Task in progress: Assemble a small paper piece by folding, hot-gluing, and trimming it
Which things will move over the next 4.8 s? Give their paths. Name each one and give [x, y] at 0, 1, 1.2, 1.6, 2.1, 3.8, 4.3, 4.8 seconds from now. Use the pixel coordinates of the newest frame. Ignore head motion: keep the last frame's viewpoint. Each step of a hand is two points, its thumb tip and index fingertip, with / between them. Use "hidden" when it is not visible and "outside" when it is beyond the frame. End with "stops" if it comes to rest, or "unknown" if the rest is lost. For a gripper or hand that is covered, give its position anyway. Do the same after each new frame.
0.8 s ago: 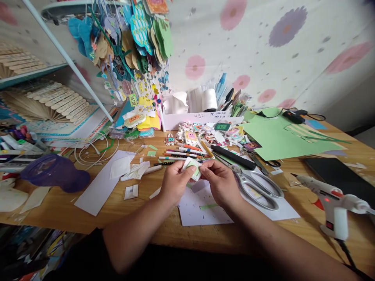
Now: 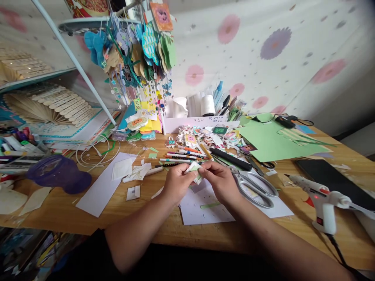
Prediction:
white hot glue gun: [322, 197] [322, 180] [262, 191] [239, 194] [235, 193] [285, 194] [293, 191] [300, 189]
left hand: [199, 171]/[198, 173] [196, 171]/[196, 171] [194, 169]/[194, 170] [191, 169]/[190, 173] [192, 170]/[185, 179] [192, 170]/[188, 176] [198, 172]/[196, 174] [200, 176]/[200, 176]
right hand: [198, 168]/[199, 172] [301, 187]/[303, 183] [247, 198]/[242, 187] [228, 198]/[218, 184] [225, 196]/[219, 190] [266, 198]/[260, 188] unknown

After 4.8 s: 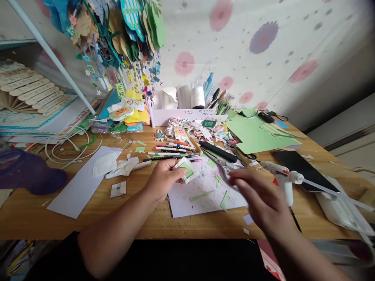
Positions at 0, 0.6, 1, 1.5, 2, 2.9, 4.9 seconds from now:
small green and white paper piece: [185, 169] [187, 170] [185, 172] [186, 171] [184, 172] [184, 173] [178, 166]
white hot glue gun: [284, 176] [284, 176] [284, 176] [284, 176] [284, 176] [284, 176] [299, 176]
left hand: [189, 168]/[189, 169] [190, 170]/[187, 174] [190, 170]/[186, 174] [191, 171]/[188, 173] [190, 170]/[187, 173] [191, 172]/[187, 174] [182, 158]/[176, 160]
right hand: [247, 208]/[242, 200] [196, 171]/[198, 179] [192, 176]/[194, 182] [193, 164]/[193, 175] [188, 166]/[190, 172] [182, 164]/[189, 169] [275, 181]/[282, 192]

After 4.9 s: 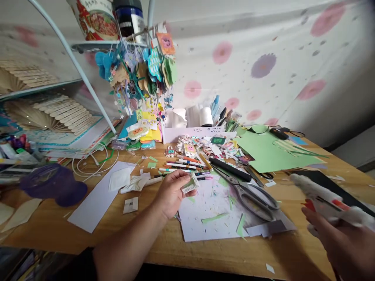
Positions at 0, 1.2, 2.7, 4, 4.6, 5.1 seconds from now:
small green and white paper piece: [190, 185] [191, 192] [191, 192] [194, 186] [202, 199] [202, 196]
white hot glue gun: [328, 203] [228, 204] [240, 208] [226, 180] [218, 178] [221, 178]
left hand: [193, 178]/[188, 178] [193, 182]/[190, 185] [195, 186]/[192, 188] [195, 178]/[191, 183] [201, 185]/[196, 188] [194, 180]/[201, 184]
right hand: [299, 207]/[310, 222] [225, 210]/[215, 200] [236, 219]/[228, 210] [213, 187]/[214, 182] [205, 191]/[211, 186] [208, 192]/[212, 187]

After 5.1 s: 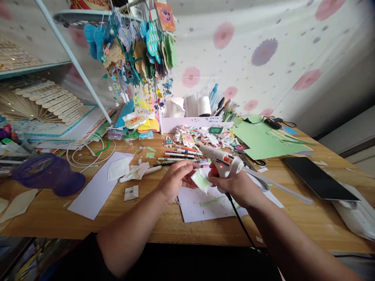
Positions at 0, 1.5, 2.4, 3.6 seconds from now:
small green and white paper piece: [201, 180] [189, 167] stops
white hot glue gun: [221, 161] [236, 184] [223, 186] [238, 183]
left hand: [194, 165]/[200, 169] [189, 163]/[188, 166] stops
right hand: [207, 176]/[211, 172] [222, 194]/[219, 185] [213, 193]/[216, 198] [223, 193]/[222, 194]

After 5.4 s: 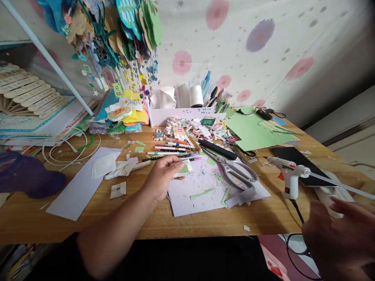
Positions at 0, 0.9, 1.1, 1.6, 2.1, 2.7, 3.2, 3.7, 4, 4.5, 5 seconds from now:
small green and white paper piece: [183, 168] [187, 169] [187, 169] [185, 170] [183, 171] [185, 173] [185, 176] [185, 171] [184, 177] [180, 173] [181, 174]
left hand: [186, 162]/[183, 165] [187, 164]/[186, 168] [188, 166]/[186, 170] [185, 165]/[183, 170] [186, 165]/[183, 170] [188, 167]/[184, 173] [189, 170]/[186, 176] [186, 166]/[183, 172] [187, 166]/[187, 172] [182, 160]/[180, 171] [184, 162]/[181, 170]
right hand: [296, 198]/[299, 190] [191, 175]/[194, 174] [192, 169]/[196, 173] [193, 172]/[191, 174] [195, 178]/[190, 177] [188, 163]/[189, 168] [186, 168]/[190, 170] [189, 162]/[190, 169] [185, 166]/[189, 170] [186, 176]/[188, 169] [183, 169]/[189, 176]

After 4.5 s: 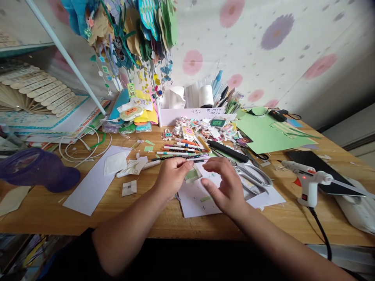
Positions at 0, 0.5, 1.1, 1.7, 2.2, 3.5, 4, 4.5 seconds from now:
small green and white paper piece: [192, 174] [193, 176] [193, 172] [196, 170] [195, 163] [197, 180] [243, 176] [245, 172]
left hand: [194, 161]/[191, 172] [196, 163]/[193, 171] [195, 159]/[192, 166] [196, 159]/[190, 166] [192, 157]/[186, 165] [194, 175]/[190, 181] [127, 197]/[126, 187] [122, 197]/[121, 186]
right hand: [199, 177]/[201, 170] [195, 170]/[201, 178] [197, 164]/[201, 173] [200, 162]/[202, 172] [200, 163]/[201, 175] [202, 177]/[202, 183] [247, 178]/[243, 177] [250, 174]/[248, 174]

